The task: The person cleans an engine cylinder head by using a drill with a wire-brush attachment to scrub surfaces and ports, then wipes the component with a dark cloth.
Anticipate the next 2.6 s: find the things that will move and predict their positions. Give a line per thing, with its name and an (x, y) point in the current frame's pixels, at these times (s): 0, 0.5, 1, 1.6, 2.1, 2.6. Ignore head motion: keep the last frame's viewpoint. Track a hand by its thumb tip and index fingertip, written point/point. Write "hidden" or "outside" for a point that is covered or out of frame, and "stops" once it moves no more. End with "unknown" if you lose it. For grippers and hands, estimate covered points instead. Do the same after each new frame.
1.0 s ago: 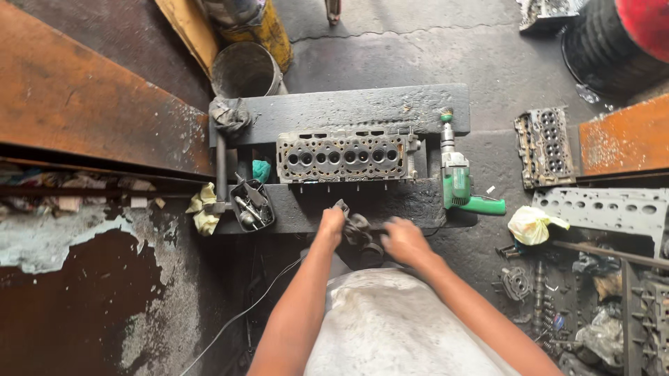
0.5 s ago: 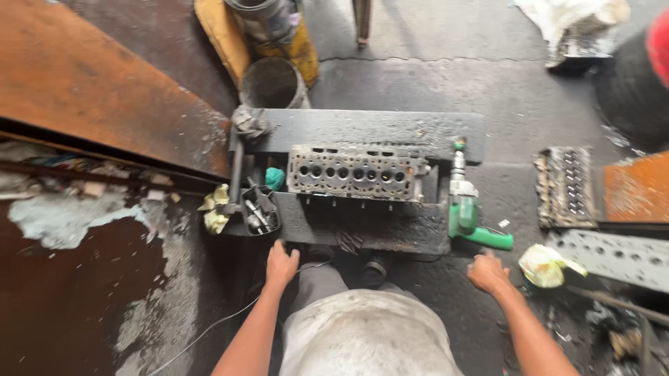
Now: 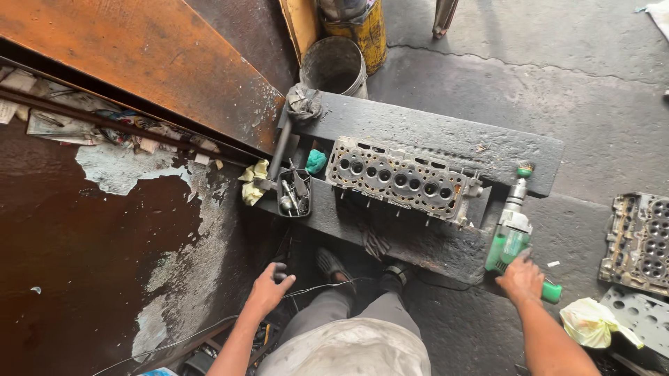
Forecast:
green electric drill with wire brush: (510, 235) (505, 231) (360, 302) (294, 316) (291, 355) (379, 303)
small dark chuck key: (279, 275) (329, 271) hidden hidden hidden hidden
left hand: (292, 279)/(283, 268) (337, 282)/(336, 279) (404, 196)/(409, 200) (338, 222)/(345, 224) (337, 257)/(343, 253) (407, 185)/(398, 190)
right hand: (494, 278)/(532, 245) (484, 251)/(493, 243) (375, 336)/(390, 306) (329, 334)/(349, 311) (337, 352)/(347, 338) (403, 319)/(417, 289)

